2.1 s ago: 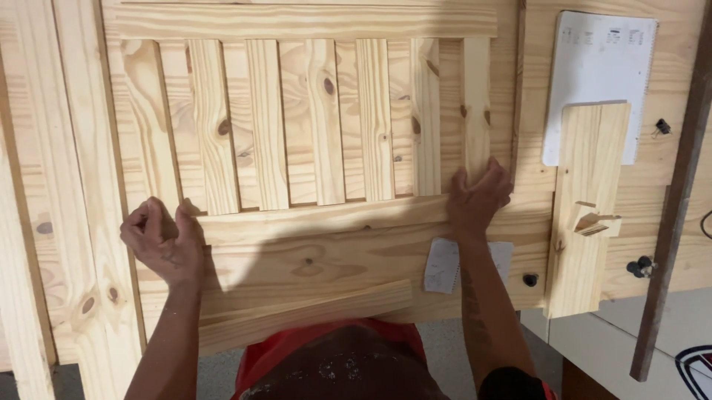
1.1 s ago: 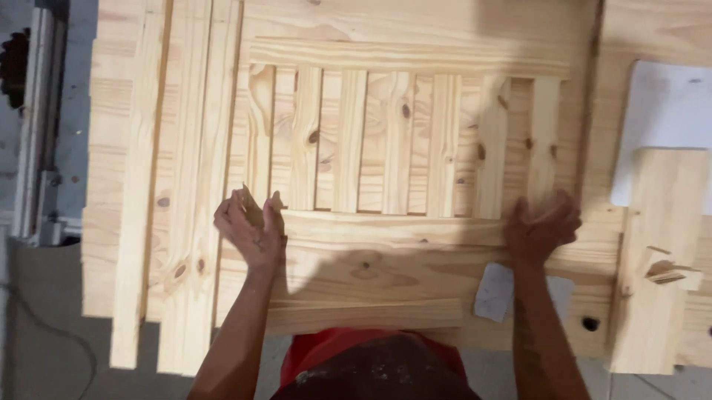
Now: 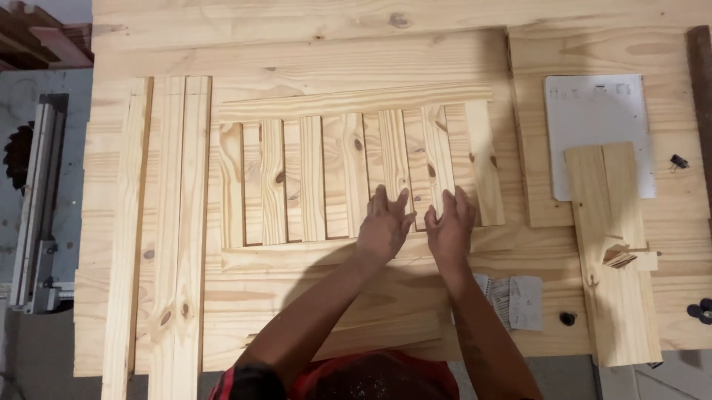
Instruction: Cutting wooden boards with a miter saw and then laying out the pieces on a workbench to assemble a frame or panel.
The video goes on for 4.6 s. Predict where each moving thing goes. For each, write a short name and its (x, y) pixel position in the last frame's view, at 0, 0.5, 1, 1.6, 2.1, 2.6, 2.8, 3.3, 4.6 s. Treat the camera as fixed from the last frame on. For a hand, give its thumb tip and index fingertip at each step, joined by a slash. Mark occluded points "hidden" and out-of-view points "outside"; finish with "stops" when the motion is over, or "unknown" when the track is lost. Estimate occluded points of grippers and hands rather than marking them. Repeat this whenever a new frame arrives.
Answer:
left hand: (414, 219)/(404, 191) (419, 220)/(410, 195) (412, 215)/(397, 188) (332, 215)/(322, 195) (310, 212)/(293, 190) (288, 209)/(281, 194) (287, 207)/(282, 196) (288, 210)/(280, 195) (263, 273)/(245, 251)
right hand: (432, 208)/(445, 191) (434, 208)/(447, 191) (429, 206)/(446, 192) (428, 207)/(441, 196) (403, 213)/(411, 203) (384, 218)/(387, 197) (387, 219)/(389, 197) (387, 216)/(388, 198) (392, 290)/(402, 266)

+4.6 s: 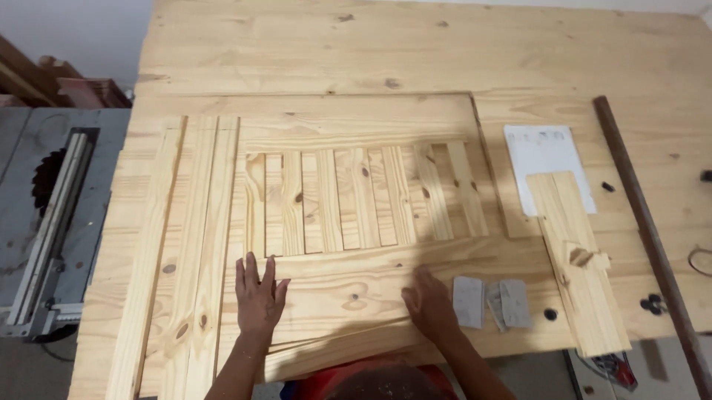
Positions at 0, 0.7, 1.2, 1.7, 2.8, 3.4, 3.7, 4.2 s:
short L-shaped pine piece: (339, 343) (339, 343) (353, 340) (355, 334) (354, 330) (358, 331) (356, 334) (322, 313)
left hand: (288, 281)/(272, 259) (284, 285)/(246, 263) (328, 388)/(329, 318) (315, 361)/(319, 327) (313, 352)/(320, 319) (311, 350)/(321, 321) (301, 348)/(309, 317) (271, 355)/(266, 320)
right hand: (405, 293)/(412, 272) (392, 296)/(406, 273) (404, 360)/(391, 321) (405, 349)/(393, 316) (402, 346)/(392, 314) (404, 344)/(393, 315) (404, 342)/(392, 308) (413, 341)/(434, 291)

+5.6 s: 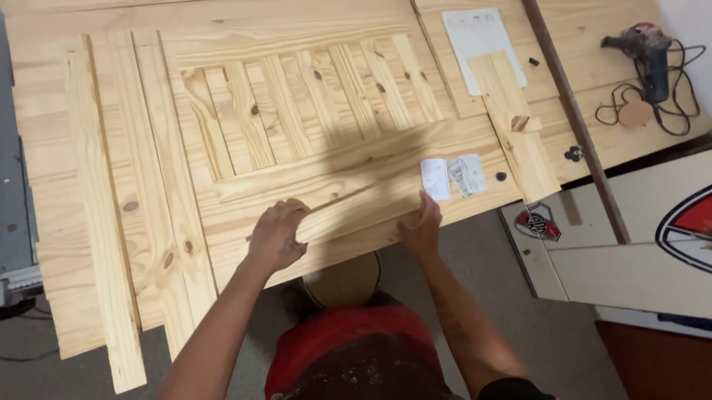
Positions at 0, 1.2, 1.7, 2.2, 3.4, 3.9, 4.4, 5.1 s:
short L-shaped pine piece: (345, 214) (337, 223) (341, 228) (339, 225) (270, 176) (193, 172) (180, 134) (182, 129)
short L-shaped pine piece: (356, 239) (351, 243) (354, 246) (356, 245) (348, 187) (352, 231) (342, 235) (360, 225)
long pine board: (174, 183) (174, 183) (174, 183) (174, 183) (174, 183) (174, 183) (162, 185) (147, 185)
long pine board: (148, 189) (148, 189) (148, 189) (148, 189) (148, 189) (148, 189) (133, 192) (116, 192)
left hand: (307, 246)/(308, 212) (259, 257)/(251, 239) (267, 271)/(260, 237) (272, 259)/(276, 237) (277, 265)/(255, 222) (222, 226)/(198, 204) (204, 194)/(182, 170) (199, 174)/(178, 152)
right hand: (397, 220)/(423, 190) (415, 202)/(422, 197) (420, 198)/(424, 194) (422, 199)/(423, 196) (328, 247)/(336, 223) (357, 277)/(359, 271) (350, 290)/(354, 277) (372, 285)/(375, 266)

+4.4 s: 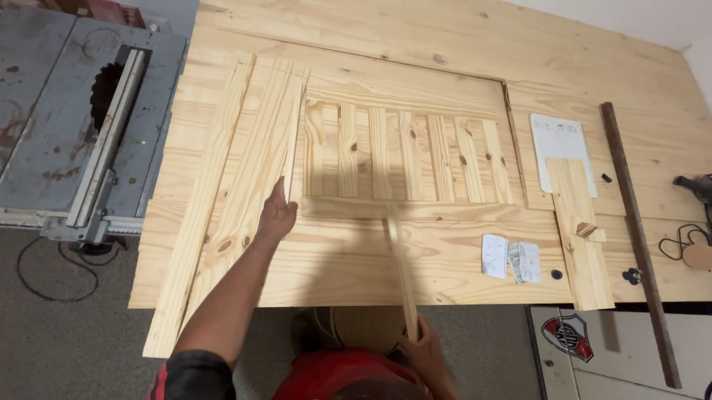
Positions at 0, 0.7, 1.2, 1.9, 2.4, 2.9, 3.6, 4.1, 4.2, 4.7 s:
short L-shaped pine piece: (404, 278) (417, 275) (418, 276) (452, 287) (455, 290) (448, 292) (441, 294) (438, 296) (439, 297) (431, 292)
left hand: (291, 202)/(279, 176) (293, 184)/(282, 160) (305, 185)/(290, 163) (299, 183)/(288, 193) (307, 217)/(291, 192) (301, 221)/(279, 199) (307, 224)/(284, 199) stops
right hand: (395, 333)/(399, 322) (411, 337)/(416, 318) (409, 331)/(415, 326) (430, 331)/(449, 319) (430, 327)/(450, 320) (426, 332)/(447, 323) (419, 338)/(442, 326) (422, 340)/(434, 329) (418, 343)/(436, 331) (425, 331)/(430, 326)

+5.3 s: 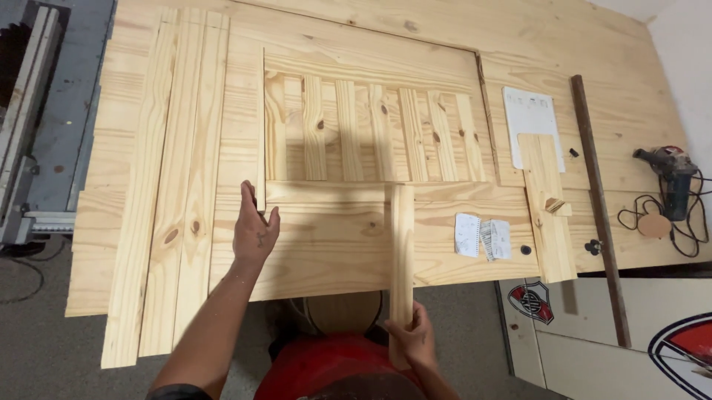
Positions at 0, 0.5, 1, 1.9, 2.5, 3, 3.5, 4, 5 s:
short L-shaped pine piece: (257, 128) (257, 128) (257, 128) (263, 119) (215, 116) (226, 117) (231, 118) (241, 111) (239, 118)
short L-shaped pine piece: (402, 272) (413, 245) (366, 247) (364, 221) (263, 139) (252, 141) (250, 129) stops
left hand: (275, 210)/(242, 184) (298, 229)/(239, 216) (408, 296)/(384, 280) (300, 181)/(285, 168) (220, 155)/(211, 140) (221, 150)/(212, 131) (228, 163)/(222, 135) (239, 155)/(230, 128) (255, 151)/(231, 130)
right hand: (387, 321)/(405, 302) (408, 297)/(424, 271) (393, 293)/(390, 261) (398, 298)/(402, 267) (250, 212)/(278, 172) (220, 192)/(243, 166) (225, 212)/(226, 177) (228, 229)/(247, 199) (375, 244)/(379, 236)

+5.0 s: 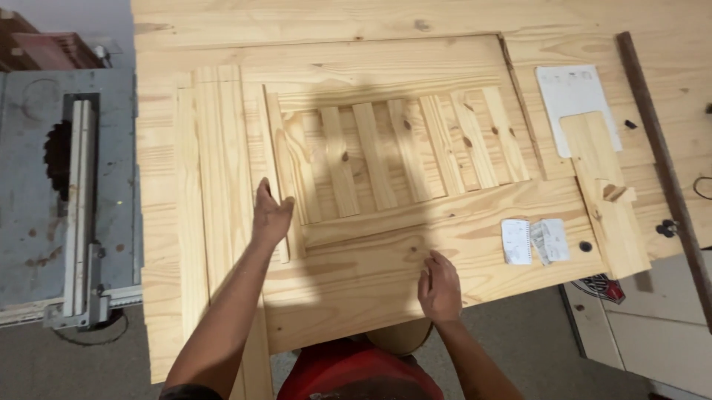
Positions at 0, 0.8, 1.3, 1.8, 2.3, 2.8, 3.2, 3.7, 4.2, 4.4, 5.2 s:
short L-shaped pine piece: (269, 167) (270, 172) (270, 172) (270, 172) (271, 175) (277, 175) (275, 176) (265, 192) (242, 190) (253, 180) (394, 230)
short L-shaped pine piece: (286, 176) (286, 176) (286, 176) (286, 176) (286, 176) (286, 176) (287, 180) (280, 185) (279, 188) (289, 191) (453, 255)
left hand: (290, 198)/(264, 180) (333, 234)/(323, 221) (364, 274)/(370, 264) (308, 267)/(272, 255) (296, 230)/(262, 223) (294, 240)/(276, 214) (295, 242)/(276, 216) (281, 252)/(264, 225) (269, 265)/(256, 224) (286, 283)/(275, 254) (431, 345)/(397, 304)
right hand: (423, 270)/(426, 261) (424, 272)/(425, 263) (424, 273)/(426, 260) (425, 275)/(426, 263) (314, 302)/(315, 277) (283, 298)/(295, 268) (293, 289)/(296, 260) (295, 278)/(296, 264) (289, 255)/(301, 262) (297, 299)/(299, 267) (429, 366)/(417, 350)

